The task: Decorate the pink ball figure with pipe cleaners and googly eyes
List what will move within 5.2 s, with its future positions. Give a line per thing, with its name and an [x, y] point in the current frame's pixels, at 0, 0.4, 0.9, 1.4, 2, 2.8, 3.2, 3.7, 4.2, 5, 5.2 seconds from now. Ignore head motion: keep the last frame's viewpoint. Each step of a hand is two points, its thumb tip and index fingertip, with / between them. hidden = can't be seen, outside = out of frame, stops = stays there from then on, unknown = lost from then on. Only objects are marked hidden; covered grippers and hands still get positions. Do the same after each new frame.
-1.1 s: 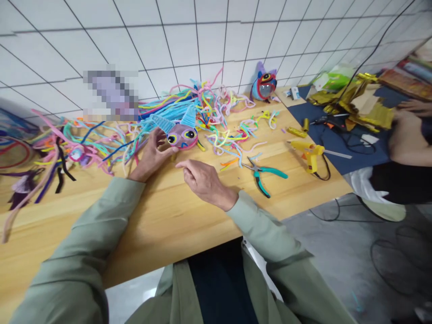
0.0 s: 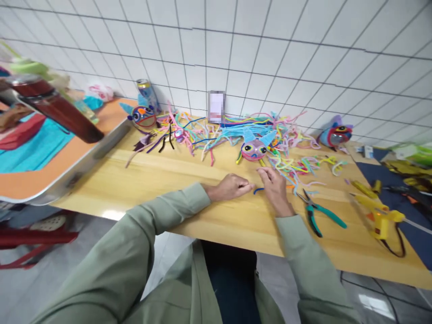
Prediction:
short red pipe cleaner: hidden hidden hidden hidden hidden hidden hidden hidden [309, 111] [249, 160] [254, 159]
left hand: [254, 187]/[237, 191] [256, 187]/[242, 193] [255, 187]/[242, 195] [246, 181]/[236, 191] [225, 166]/[217, 172] [208, 157]/[203, 161] [211, 155]/[208, 154] [211, 158]/[210, 159] [212, 157]/[210, 159] [245, 163]/[241, 164] [247, 159]/[238, 165]
right hand: [259, 170]/[255, 172] [258, 171]/[257, 173] [259, 170]/[257, 173] [251, 178]/[246, 181] [241, 186]/[237, 190] [240, 185]/[237, 189] [287, 157]/[283, 163] [268, 144]/[268, 145] [301, 113]/[306, 119] [260, 164]/[254, 166] [265, 162]/[262, 163]

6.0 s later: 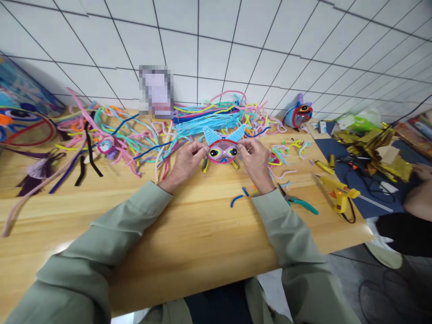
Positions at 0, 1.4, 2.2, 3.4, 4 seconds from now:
right hand: [239, 146]/[237, 146] [236, 144]/[237, 149] [238, 143]/[241, 151] [237, 141]/[242, 152] [244, 138]/[248, 150]

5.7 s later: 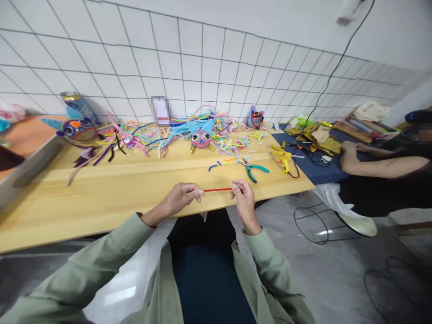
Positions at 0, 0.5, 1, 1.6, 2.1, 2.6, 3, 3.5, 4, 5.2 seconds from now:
short red pipe cleaner: [217, 190] [205, 160] [201, 157] [204, 162] [202, 166] stops
long white pipe cleaner: [164, 147] [164, 147] [164, 147] [164, 147] [164, 147] [164, 147] [164, 147] [164, 147] [164, 147] [83, 117]
left hand: [205, 191]/[198, 201] [196, 162]/[189, 172] [192, 162]/[193, 168] [199, 168]/[194, 174] [189, 173]/[186, 179] [191, 178]/[187, 183] [188, 174]/[185, 179] [182, 169]/[179, 174] [178, 162]/[175, 169] [97, 116]/[95, 129]
right hand: [232, 184]/[232, 183] [224, 180]/[222, 180] [222, 183]/[220, 186] [222, 183]/[225, 187] unknown

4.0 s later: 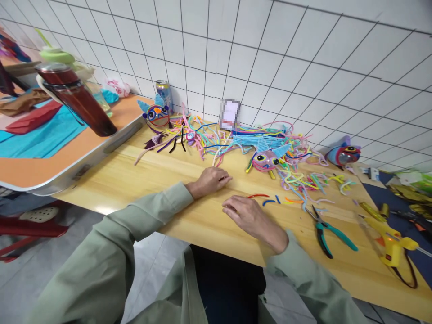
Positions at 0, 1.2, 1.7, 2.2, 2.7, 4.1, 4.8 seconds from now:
long white pipe cleaner: [217, 155] [168, 110] [268, 168] [268, 154] [269, 153] [270, 151] [270, 183]
left hand: [229, 177]/[223, 182] [179, 112]/[172, 123] [257, 169]/[252, 175] [252, 154]/[251, 159] [250, 156]/[251, 160] [250, 151]/[249, 155] [244, 176]/[241, 179]
right hand: [224, 206]/[223, 210] [216, 205]/[216, 208] [272, 173]/[271, 162] [283, 154]/[280, 154] [286, 157]/[283, 156] [290, 157]/[286, 155] [304, 190]/[299, 180]

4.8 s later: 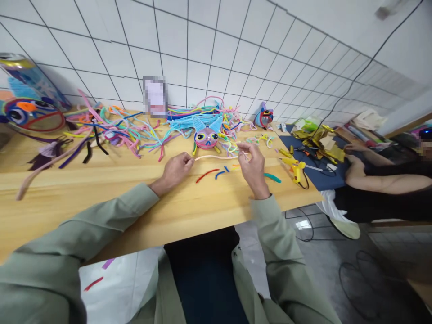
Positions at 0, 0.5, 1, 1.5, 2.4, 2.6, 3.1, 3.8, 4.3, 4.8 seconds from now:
long white pipe cleaner: [217, 157] [223, 169] stops
yellow hot glue gun: [295, 167] [295, 167] [295, 168] [296, 156] [235, 148] [236, 149] [230, 152] stops
left hand: [192, 160]/[190, 164] [201, 149]/[190, 136] [211, 147]/[197, 138] [216, 157]/[210, 133] stops
right hand: [240, 154]/[234, 147] [278, 186]/[277, 184] [292, 172]/[297, 175] [291, 162]/[291, 164] [232, 155]/[232, 153] [234, 156]/[233, 153] [230, 158]/[230, 155] [229, 159]/[228, 154] [230, 160]/[229, 156] [232, 159]/[232, 154]

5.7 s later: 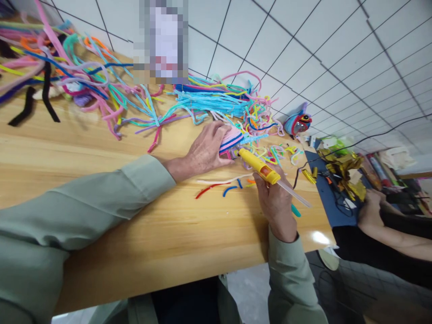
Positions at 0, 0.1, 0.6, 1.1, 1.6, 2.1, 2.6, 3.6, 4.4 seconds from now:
pink ball figure with blue ears: [230, 143] [230, 143] [229, 146] [229, 150] [230, 145] [230, 146] [233, 153] [235, 158] [238, 162]
long white pipe cleaner: [230, 180] [230, 180] [230, 180] [230, 180] [230, 180] [244, 177] [313, 164] [333, 130] [351, 129]
yellow hot glue gun: [259, 167] [260, 166] [339, 182] [312, 185] [313, 192] stops
left hand: [234, 162]/[233, 129] [234, 162]/[233, 129] [232, 161]/[232, 129] [227, 167]/[231, 133] [235, 166]/[231, 126] [232, 162]/[232, 128] [236, 173]/[241, 143] [239, 180]/[247, 147] [234, 169]/[247, 149]
right hand: [256, 173]/[257, 167] [256, 173]/[257, 169] [326, 185]/[322, 183] [302, 192]/[305, 190] [234, 193]/[227, 190] [227, 177]/[221, 181] [258, 171]/[255, 172] [249, 166]/[244, 169] [250, 162]/[246, 167]

